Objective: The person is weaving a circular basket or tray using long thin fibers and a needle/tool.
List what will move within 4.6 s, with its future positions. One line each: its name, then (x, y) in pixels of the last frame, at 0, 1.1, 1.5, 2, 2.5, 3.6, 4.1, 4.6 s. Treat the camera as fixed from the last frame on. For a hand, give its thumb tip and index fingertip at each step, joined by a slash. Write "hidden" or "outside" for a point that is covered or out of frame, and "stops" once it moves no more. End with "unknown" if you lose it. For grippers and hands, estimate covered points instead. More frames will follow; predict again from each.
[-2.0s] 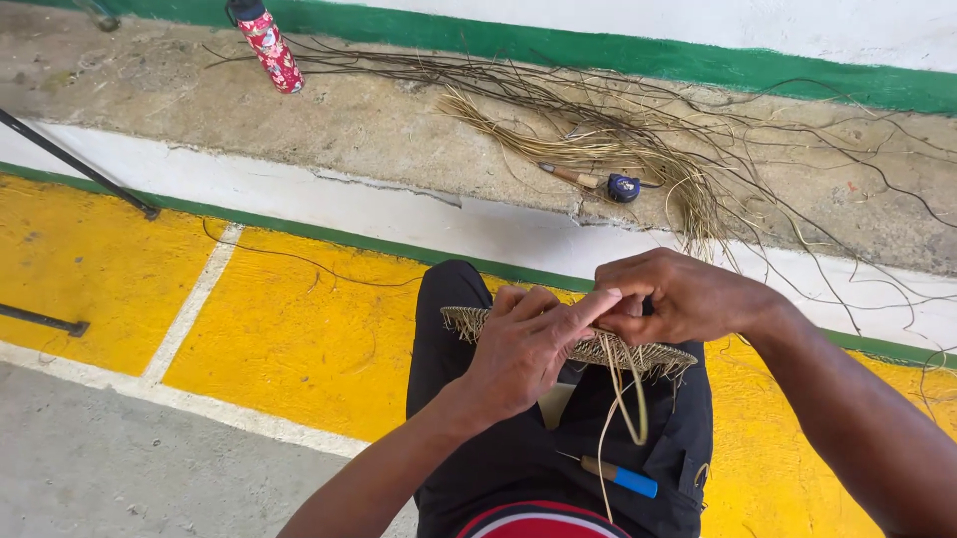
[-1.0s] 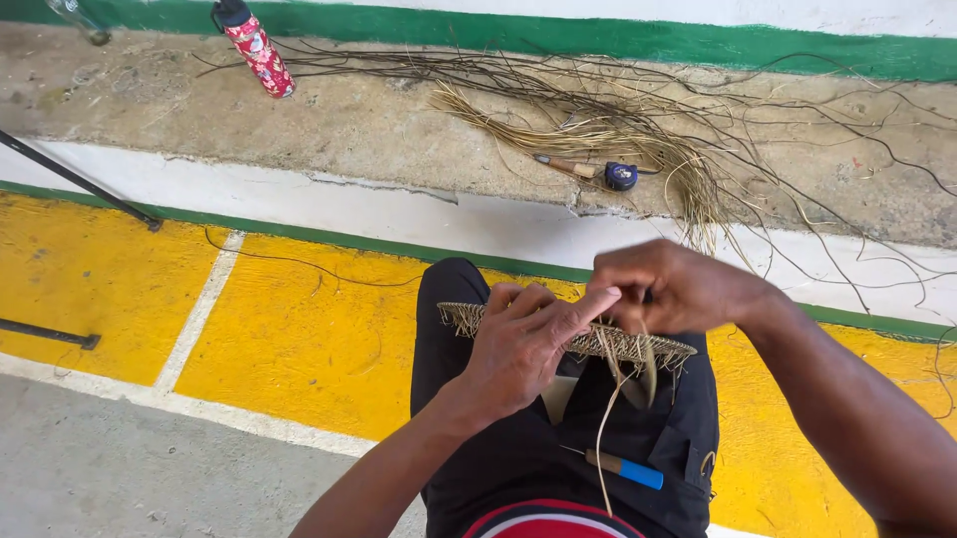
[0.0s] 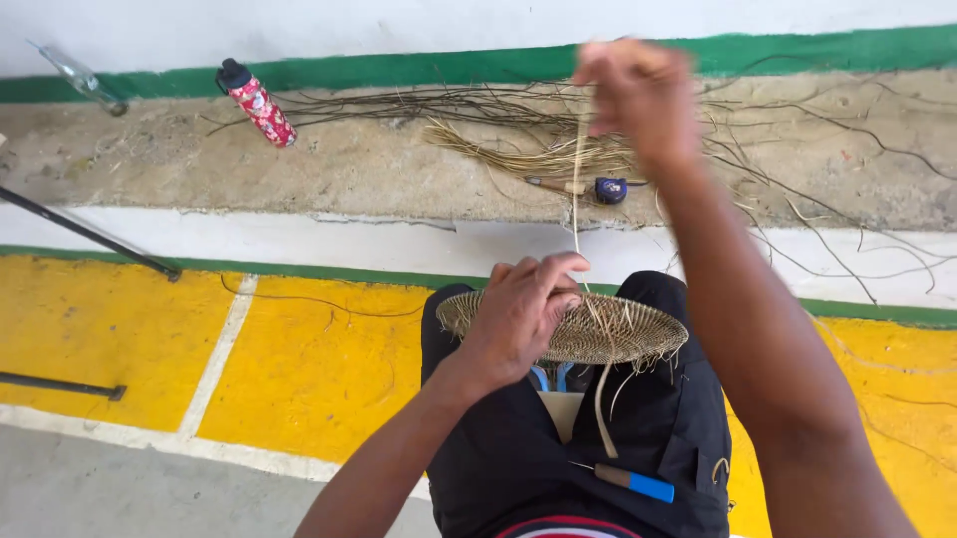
round woven tray: (565, 327) (550, 318) (547, 318) (543, 324) (552, 340) (560, 345) (566, 337) (549, 305)
pale weaving fiber strand: (577, 209) (652, 262) (652, 265) (643, 272) (635, 384) (607, 372) (539, 266) (565, 248)
left hand: (572, 301)/(582, 267) (584, 298)/(587, 270) (585, 297)/(588, 269) (571, 310)/(589, 280) (581, 343)/(564, 327) (576, 345)/(570, 329) (572, 323)/(578, 312) (565, 254)/(559, 253)
right hand: (594, 49)/(582, 74) (601, 303)/(612, 294) (601, 299)/(606, 289) (603, 311)/(601, 297) (602, 336)/(589, 325) (591, 332)/(590, 333) (458, 161)/(467, 159) (618, 220)/(596, 239)

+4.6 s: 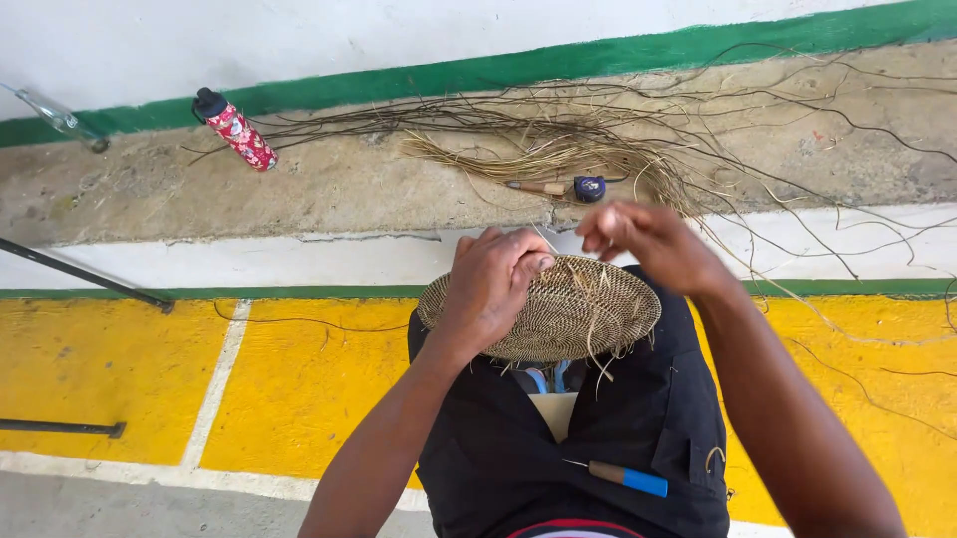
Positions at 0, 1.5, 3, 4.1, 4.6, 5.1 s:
round woven tray: (541, 308) (541, 359) (537, 311) stops
pale weaving fiber strand: (553, 250) (586, 331) (645, 258) (663, 248) (658, 246) (654, 264)
left hand: (553, 257)/(547, 256) (558, 401)/(535, 372) (558, 274)/(588, 246) (562, 271)/(594, 250) (563, 272)/(594, 250) (555, 289)/(591, 263)
right hand: (604, 219)/(584, 238) (623, 397)/(610, 377) (791, 236)/(755, 246) (594, 284)/(605, 273) (596, 278)/(600, 269) (597, 286)/(600, 281)

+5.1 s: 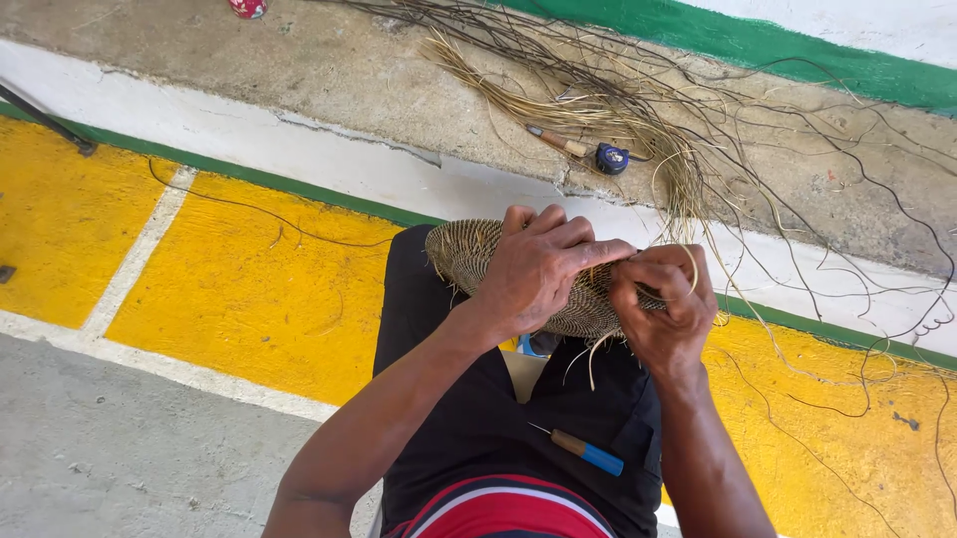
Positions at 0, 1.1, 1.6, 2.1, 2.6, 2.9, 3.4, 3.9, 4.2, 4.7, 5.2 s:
round woven tray: (546, 281) (559, 298) (563, 293) (552, 288) (545, 288) (544, 288) (543, 289) (553, 311) (555, 301) (558, 299) (554, 291)
pale weaving fiber strand: (694, 266) (668, 262) (667, 179) (682, 248) (698, 244) (692, 242) (690, 246) (615, 328) (619, 261) (603, 205) (667, 273)
left hand: (580, 263)/(631, 247) (608, 258)/(614, 254) (594, 251)/(609, 246) (581, 245)/(627, 226) (584, 247)/(628, 225) (588, 248)/(627, 226) (574, 259)/(626, 232) (579, 301)/(583, 283) (592, 280)/(596, 272) (568, 269)/(595, 261) (565, 258)/(620, 237)
right hand: (622, 272)/(632, 268) (639, 232)/(631, 251) (741, 6)/(729, 72) (635, 287)/(648, 272) (627, 272)/(645, 266) (621, 265)/(637, 258) (617, 270)/(632, 260) (614, 305)/(598, 296) (676, 158)/(662, 161) (619, 64)/(639, 118) (695, 332)/(691, 301)

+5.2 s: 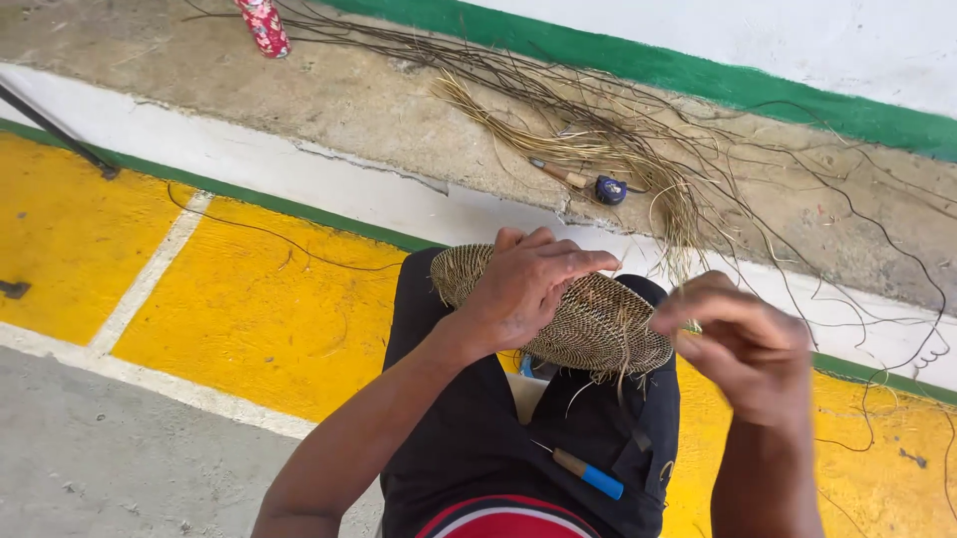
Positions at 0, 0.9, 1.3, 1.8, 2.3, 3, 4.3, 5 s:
pale weaving fiber strand: (658, 291) (665, 277) (661, 276) (628, 288) (611, 248) (600, 243) (647, 264) (614, 302)
left hand: (564, 281)/(615, 262) (572, 279)/(612, 258) (568, 281)/(615, 257) (579, 289)/(584, 280) (582, 278)/(580, 277) (579, 267)/(590, 263) (571, 271)/(612, 250) (570, 292)/(616, 280)
right hand: (685, 347)/(680, 317) (612, 306)/(623, 297) (608, 296)/(616, 287) (616, 295)/(600, 283) (618, 204)/(608, 206) (613, 143)/(626, 180) (605, 288)/(619, 279) (616, 283)/(608, 277)

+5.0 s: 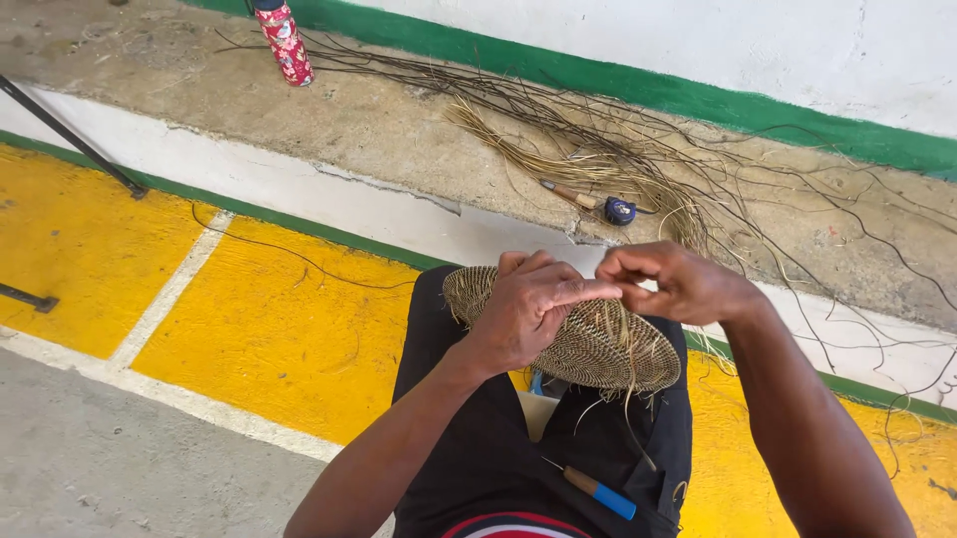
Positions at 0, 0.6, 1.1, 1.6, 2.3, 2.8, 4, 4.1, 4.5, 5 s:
pale weaving fiber strand: (619, 314) (606, 265) (639, 262) (642, 273) (640, 275) (633, 293) (605, 352) (610, 349) (617, 295) (624, 271)
left hand: (575, 302)/(619, 289) (589, 285)/(597, 281) (580, 272)/(603, 261) (572, 280)/(612, 258) (569, 285)/(610, 259) (569, 300)/(609, 275) (578, 325)/(590, 317) (582, 324)/(591, 317) (607, 300)/(604, 296) (568, 291)/(599, 282)
right hand: (621, 295)/(613, 289) (601, 216)/(628, 240) (690, 240)/(674, 254) (613, 309)/(622, 298) (607, 299)/(614, 289) (624, 311)/(623, 294) (614, 333)/(605, 326) (617, 316)/(610, 311) (605, 275)/(608, 290) (664, 233)/(651, 243)

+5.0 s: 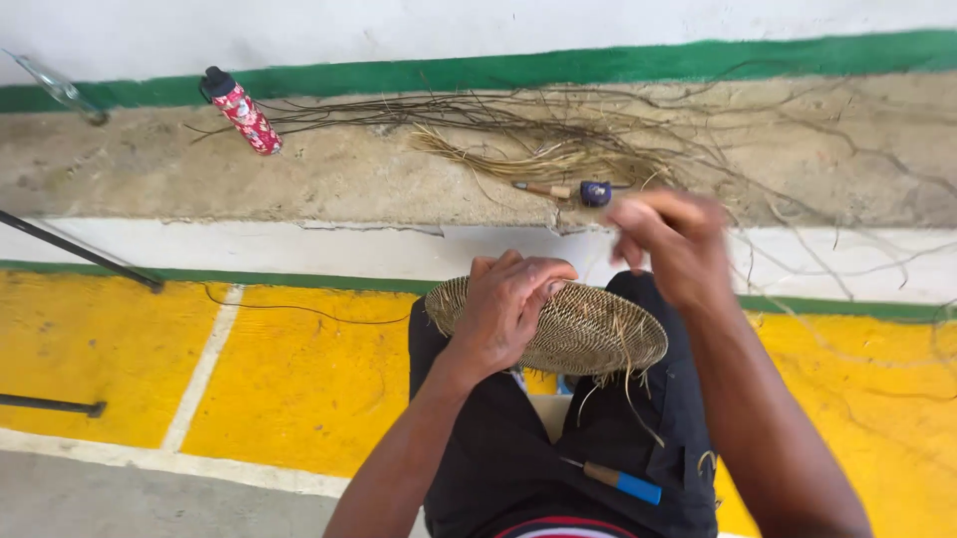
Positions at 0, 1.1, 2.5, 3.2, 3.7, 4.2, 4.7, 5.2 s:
pale weaving fiber strand: (595, 257) (618, 279) (585, 268) (589, 249) (602, 270) (607, 267) (593, 287) (583, 272)
right hand: (623, 211)/(615, 224) (588, 305)/(595, 295) (598, 252)/(586, 252) (619, 212)/(608, 228) (594, 307)/(602, 292) (587, 295)/(600, 281) (598, 271)/(581, 258) (602, 255)/(581, 246)

